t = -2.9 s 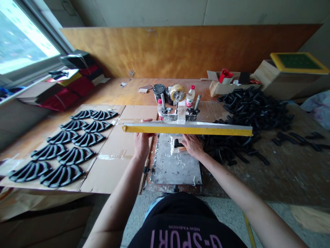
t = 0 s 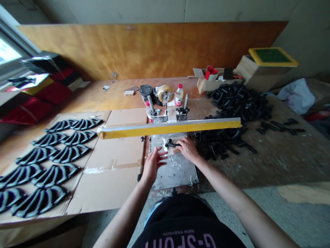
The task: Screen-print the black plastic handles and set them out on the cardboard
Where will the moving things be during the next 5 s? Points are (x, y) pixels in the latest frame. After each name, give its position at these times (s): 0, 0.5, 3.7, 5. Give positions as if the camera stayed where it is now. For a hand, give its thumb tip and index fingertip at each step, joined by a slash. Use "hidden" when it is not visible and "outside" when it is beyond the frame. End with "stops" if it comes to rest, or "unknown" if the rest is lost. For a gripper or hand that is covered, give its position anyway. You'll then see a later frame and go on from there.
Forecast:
black plastic handle: (172, 144) (132, 162) hidden (163, 174)
left hand: (157, 146)/(162, 146) (137, 164)/(135, 167) unknown
right hand: (175, 150)/(175, 148) (211, 149)/(215, 142) (192, 106)/(190, 107) (199, 151)/(198, 151)

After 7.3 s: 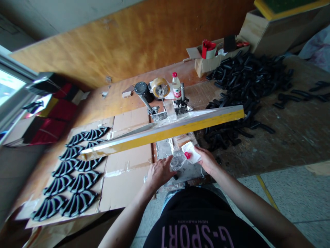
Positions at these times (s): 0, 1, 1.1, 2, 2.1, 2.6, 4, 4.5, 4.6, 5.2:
black plastic handle: (175, 175) (175, 175) (175, 175) (175, 175) (169, 168) (163, 172) (168, 167) (185, 154) (189, 151) (212, 134)
clear solvent bottle with red cap: (178, 161) (141, 119) (136, 114) (145, 109) stops
white wiping cloth: (191, 152) (192, 163) (195, 167) (191, 153) (190, 152) (165, 163) (211, 114) (188, 108) stops
right hand: (193, 148)/(191, 147) (189, 153)/(190, 152) (192, 157)/(193, 154) (191, 150)/(189, 148) (189, 150)/(186, 148) (169, 166)/(161, 164) (215, 107)/(212, 108) (203, 112)/(203, 110) (206, 114)/(205, 111) (227, 111)/(223, 103)

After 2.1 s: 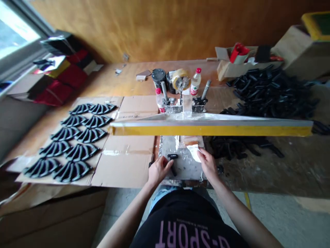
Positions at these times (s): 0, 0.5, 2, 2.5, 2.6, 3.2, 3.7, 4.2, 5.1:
screen-printing frame with green mesh: (201, 124) (201, 124) (201, 124) (201, 124) (201, 124) (201, 124) (201, 124) (193, 125) (187, 154)
black plastic handle: (172, 163) (166, 165) (171, 162) (191, 154) (196, 152) (225, 141) hidden hidden hidden
black plastic handle: hidden hidden hidden hidden hidden (252, 117) (187, 138) (186, 139) hidden
white wiping cloth: (194, 152) (167, 157) (225, 120) (201, 108) (201, 108) (201, 108) hidden hidden hidden
left hand: (170, 159)/(166, 162) (166, 167)/(164, 166) (167, 165)/(165, 167) unknown
right hand: (197, 151)/(193, 148) (173, 161)/(164, 157) (233, 115)/(229, 115) (216, 117)/(216, 114) (218, 119)/(217, 116) (244, 122)/(242, 113) (190, 142)/(186, 139) (191, 142)/(187, 137) (211, 122)/(210, 117)

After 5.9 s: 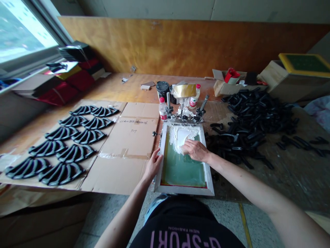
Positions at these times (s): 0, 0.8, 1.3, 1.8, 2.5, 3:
screen-printing frame with green mesh: (184, 158) (189, 155) (188, 126) (188, 126) (194, 125) (185, 158)
small squeegee: (185, 147) (192, 114) stops
black plastic handle: hidden hidden (178, 146) hidden hidden (141, 160)
left hand: (162, 155)/(160, 149) (154, 142)/(159, 141) (176, 150)/(179, 153) unknown
right hand: (188, 149)/(185, 150) (200, 119)/(200, 112) (180, 154)/(181, 152) (227, 132)/(230, 134) (189, 148)/(183, 146) (198, 129)/(198, 119)

